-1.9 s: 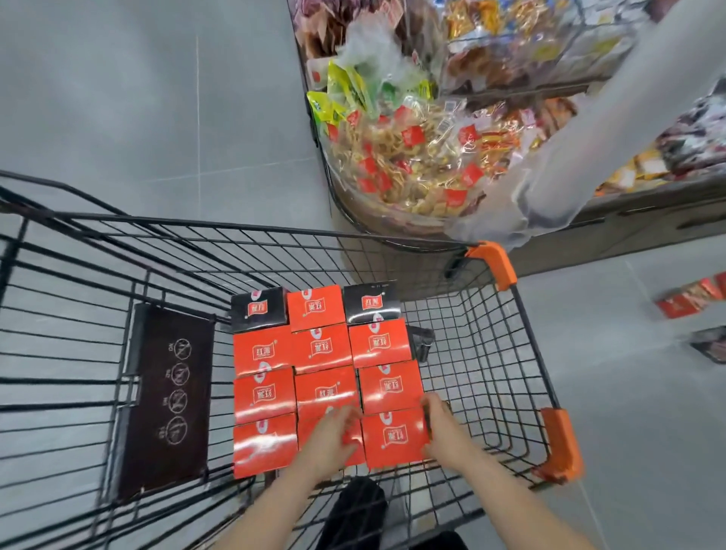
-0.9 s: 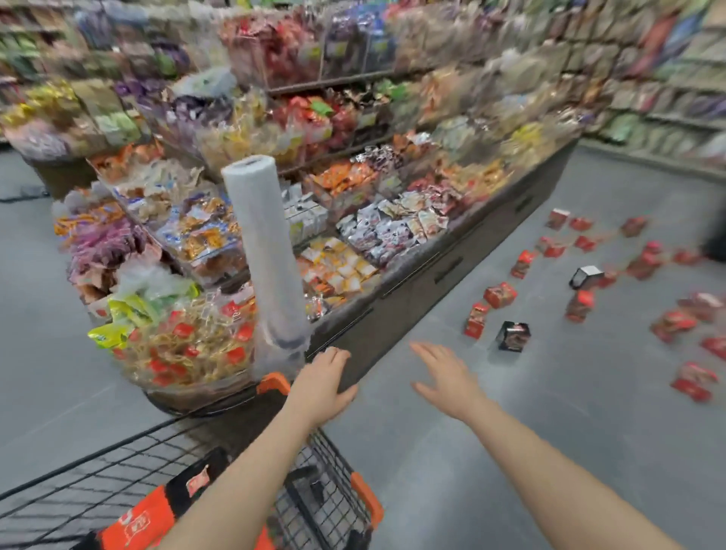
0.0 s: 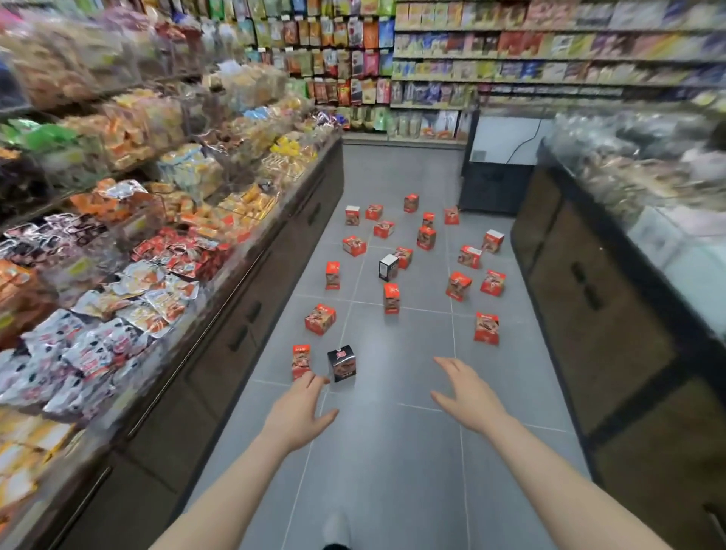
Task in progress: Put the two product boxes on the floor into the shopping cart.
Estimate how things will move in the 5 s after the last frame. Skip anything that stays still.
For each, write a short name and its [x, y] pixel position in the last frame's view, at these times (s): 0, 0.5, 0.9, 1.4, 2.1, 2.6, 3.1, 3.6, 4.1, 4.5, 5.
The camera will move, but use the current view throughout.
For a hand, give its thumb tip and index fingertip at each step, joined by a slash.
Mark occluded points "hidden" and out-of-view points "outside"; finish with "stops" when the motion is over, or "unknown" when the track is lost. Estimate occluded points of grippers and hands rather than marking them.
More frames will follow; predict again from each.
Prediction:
red product box: [301, 361] [301, 361] [301, 361] [301, 361] [302, 355] [293, 266] [278, 201] [288, 236] [291, 344] outside outside
black product box: [341, 363] [341, 363] [341, 363] [341, 363] [338, 358] [329, 266] [326, 211] [330, 223] [311, 288] [332, 432] outside
left hand: [339, 407]/[329, 379] [315, 309]/[310, 297] [302, 289]/[296, 284] [302, 321]/[294, 318] [310, 355]/[297, 343] [298, 269]/[290, 253] [284, 206]/[275, 182] [305, 229]/[278, 212] [322, 327]/[269, 321] outside outside
right hand: [433, 390]/[436, 356] [389, 317]/[395, 300] [367, 287]/[368, 275] [343, 312]/[344, 302] [340, 355]/[334, 344] [325, 259]/[328, 252] [324, 201]/[320, 189] [336, 213]/[319, 198] [324, 277]/[285, 266] [357, 422]/[291, 426] outside

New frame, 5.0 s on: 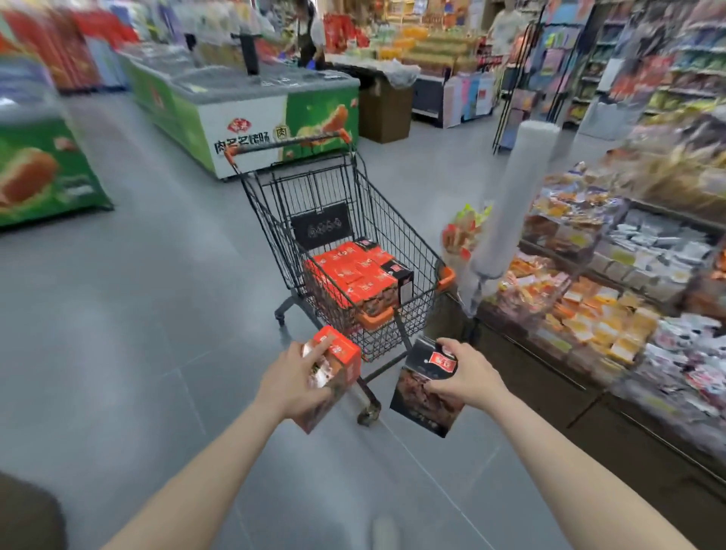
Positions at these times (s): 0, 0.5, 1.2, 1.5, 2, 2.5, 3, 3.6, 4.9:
red product box: [330, 373] [324, 249] [340, 209] [366, 221] [383, 237] [384, 238] [397, 211] [394, 196] [401, 289]
black product box: [430, 384] [390, 266] [390, 259] [406, 270] [413, 285] [414, 282] hidden hidden [420, 287]
left hand: [331, 388]/[333, 335] [325, 261]/[324, 225] [337, 224]/[351, 196] [361, 234]/[377, 214] [378, 249]/[392, 232] [376, 251]/[393, 233] [384, 226]/[411, 211] [384, 213]/[409, 202] [373, 283]/[388, 272]
right hand: [425, 386]/[435, 343] [384, 264]/[390, 239] [377, 251]/[401, 242] [395, 263]/[417, 255] [408, 283]/[425, 272] [405, 279]/[423, 269] [391, 226]/[417, 216] [394, 216]/[438, 213] [391, 314]/[412, 295]

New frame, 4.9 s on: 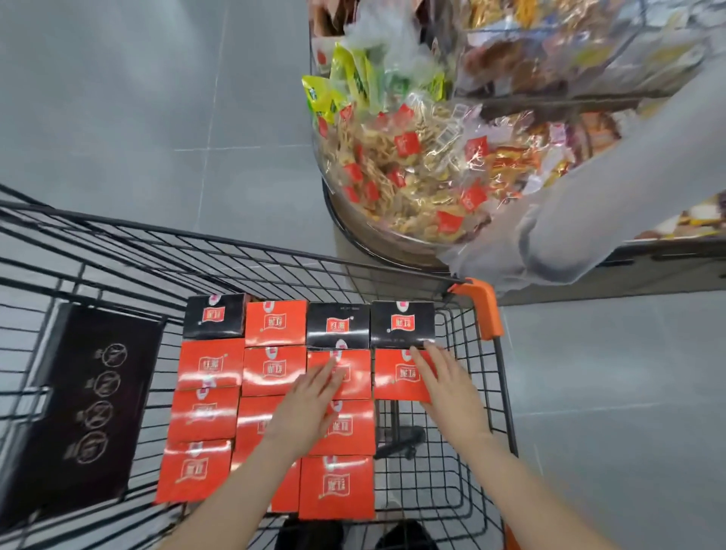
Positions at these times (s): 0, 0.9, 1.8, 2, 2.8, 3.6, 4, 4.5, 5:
red product box: [400, 374] [426, 462] hidden hidden hidden hidden hidden hidden hidden
left hand: [338, 404]/[342, 362] [559, 415]/[542, 329] unknown
right hand: [427, 426]/[418, 357] [621, 475]/[671, 409] unknown

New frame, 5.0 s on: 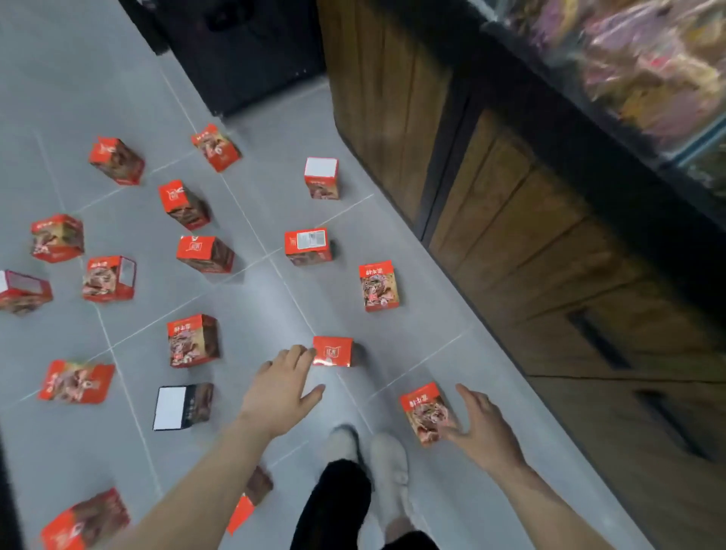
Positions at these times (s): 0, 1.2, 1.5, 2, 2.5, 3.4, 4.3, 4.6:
red product box: [334, 352] [334, 352] [338, 351] [289, 293] outside hidden hidden hidden
red product box: [428, 414] [411, 379] [402, 370] [379, 311] [194, 170] outside hidden hidden
left hand: [322, 387]/[312, 363] [333, 390]/[331, 342] [326, 367]/[332, 339] [277, 322]/[276, 277] outside unknown
right hand: [438, 425]/[459, 382] [395, 383]/[413, 347] [388, 376]/[404, 339] [358, 327]/[373, 264] [147, 196]/[190, 39] outside unknown

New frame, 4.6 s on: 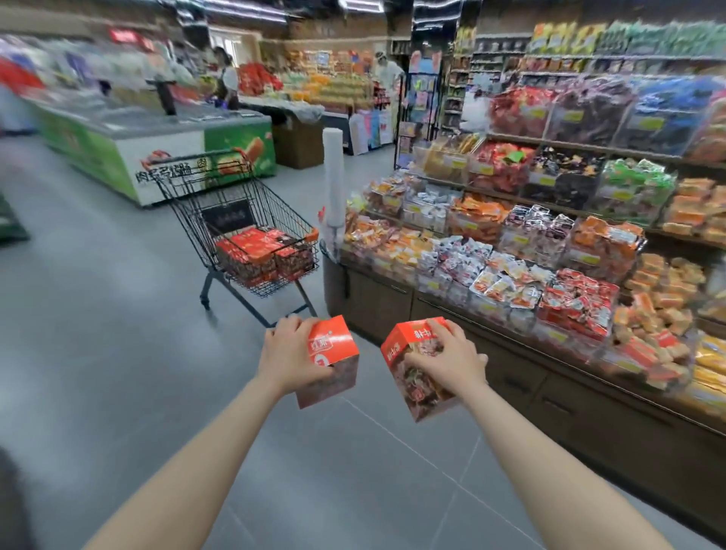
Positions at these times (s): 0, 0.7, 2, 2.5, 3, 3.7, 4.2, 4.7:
red product box: [328, 359] [291, 269] [211, 200] [232, 193] [253, 211] [240, 202] [240, 202] [250, 215]
red product box: [419, 367] [347, 271] [255, 215] [264, 206] [265, 210] [254, 204] [263, 203] [260, 230]
left hand: [334, 369]/[320, 321] [294, 272]/[279, 249] [212, 203]/[209, 190] [234, 197]/[235, 185] [251, 221]/[263, 215] [255, 209]/[275, 198] [258, 212]/[278, 205] [245, 229]/[261, 217]
right hand: [405, 354]/[426, 320] [335, 261]/[347, 246] [246, 209]/[261, 204] [259, 200]/[275, 199] [265, 205]/[286, 213] [260, 197]/[277, 207] [255, 210]/[276, 199] [251, 236]/[273, 233]

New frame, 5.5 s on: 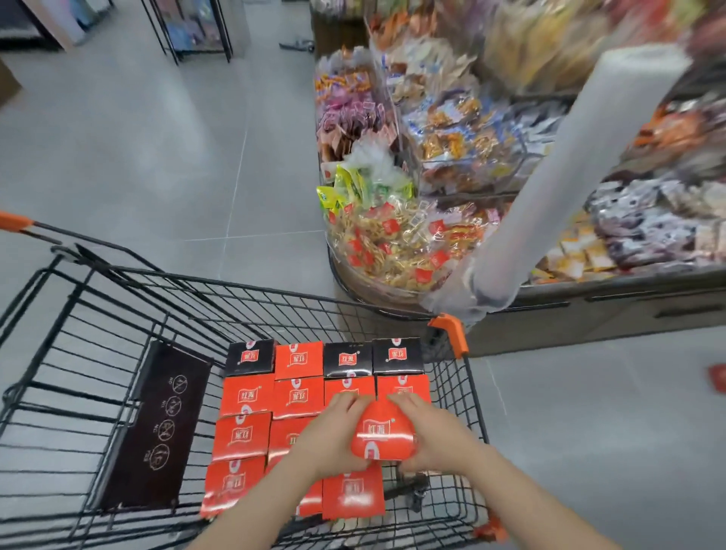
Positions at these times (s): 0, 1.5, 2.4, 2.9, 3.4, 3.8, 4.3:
red product box: [382, 430] [437, 505] hidden hidden hidden hidden hidden
left hand: [372, 460]/[374, 390] [477, 378]/[476, 351] outside outside outside outside outside
right hand: [396, 468]/[387, 388] [549, 435]/[556, 396] outside outside outside outside outside

